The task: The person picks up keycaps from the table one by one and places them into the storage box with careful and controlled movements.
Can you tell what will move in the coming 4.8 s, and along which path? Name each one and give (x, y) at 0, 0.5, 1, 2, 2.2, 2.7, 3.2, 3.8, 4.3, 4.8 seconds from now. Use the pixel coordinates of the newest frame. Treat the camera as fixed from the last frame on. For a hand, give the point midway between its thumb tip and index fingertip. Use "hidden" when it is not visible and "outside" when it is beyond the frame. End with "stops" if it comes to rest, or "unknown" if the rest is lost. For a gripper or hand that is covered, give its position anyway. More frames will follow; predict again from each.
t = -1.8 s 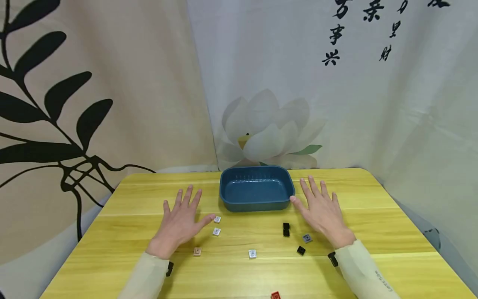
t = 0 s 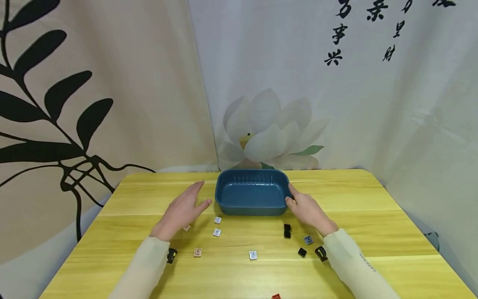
pink keycap: (187, 228) (187, 228) (187, 227) hidden hidden hidden hidden hidden hidden (246, 199)
left hand: (202, 190) (187, 206) (189, 227) (194, 211) (204, 201) (231, 188) (241, 189) (241, 193) (241, 196) (231, 193)

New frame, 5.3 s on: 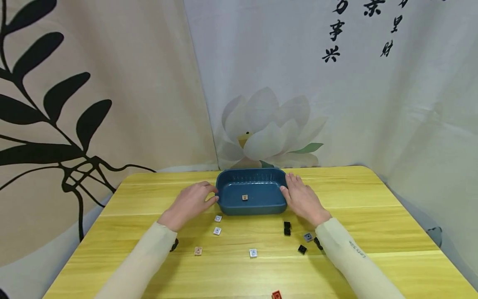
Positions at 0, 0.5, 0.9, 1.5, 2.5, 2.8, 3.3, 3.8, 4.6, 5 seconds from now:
pink keycap: (198, 250) (198, 250) (198, 250) (198, 250) (206, 226) (214, 209) (226, 191) (233, 188) hidden hidden
left hand: (213, 197) (201, 212) (202, 232) (199, 254) (205, 228) (214, 211) (226, 194) (232, 189) stops

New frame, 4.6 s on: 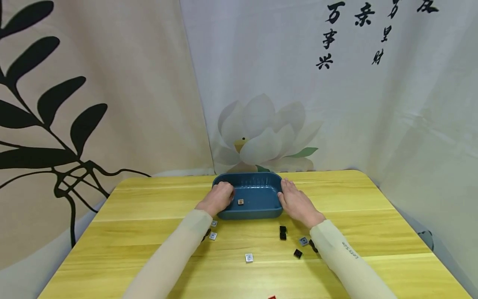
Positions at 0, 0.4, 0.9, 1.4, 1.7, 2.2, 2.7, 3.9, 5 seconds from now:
left hand: (229, 196) (229, 196) (230, 190) (222, 191) (222, 201) (221, 224) (215, 240) (207, 242) (209, 238)

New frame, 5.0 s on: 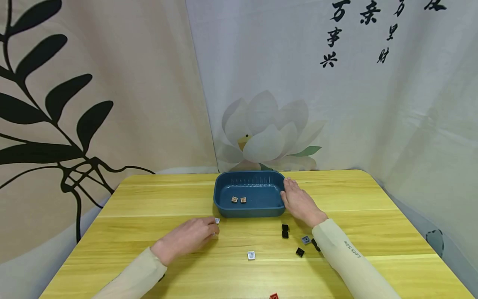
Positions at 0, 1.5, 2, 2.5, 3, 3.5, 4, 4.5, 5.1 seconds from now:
white keycap: (211, 235) hidden (243, 199) hidden hidden hidden hidden hidden hidden
left hand: (211, 235) (236, 196) (239, 199) (240, 203) (239, 202) (232, 196) (214, 203) (205, 215) (213, 228)

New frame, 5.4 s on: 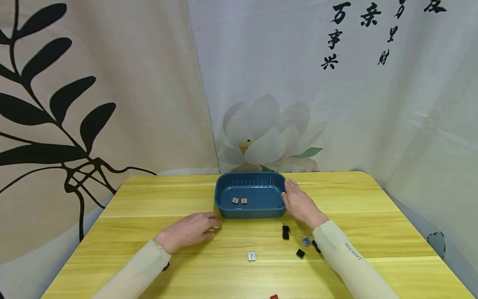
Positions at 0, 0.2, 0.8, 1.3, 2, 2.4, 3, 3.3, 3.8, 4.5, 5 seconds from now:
white keycap: (216, 227) (213, 231) (209, 235) (223, 218) (246, 197) (253, 195) (256, 198) (257, 199) stops
left hand: (213, 231) (212, 234) (209, 240) (224, 224) (246, 201) (253, 198) (258, 199) (258, 200) (256, 193) (226, 184) (223, 189)

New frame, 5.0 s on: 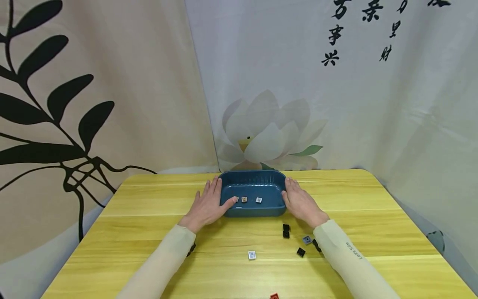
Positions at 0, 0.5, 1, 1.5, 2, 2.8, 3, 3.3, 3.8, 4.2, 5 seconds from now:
white keycap: (252, 255) (252, 255) (252, 255) (252, 255) (252, 255) hidden hidden hidden (263, 226) (268, 208) (270, 191)
right hand: (281, 185) (280, 185) (271, 185) (247, 215) (240, 244) (247, 262) (250, 260) (251, 256) (254, 227) (260, 211) (262, 194)

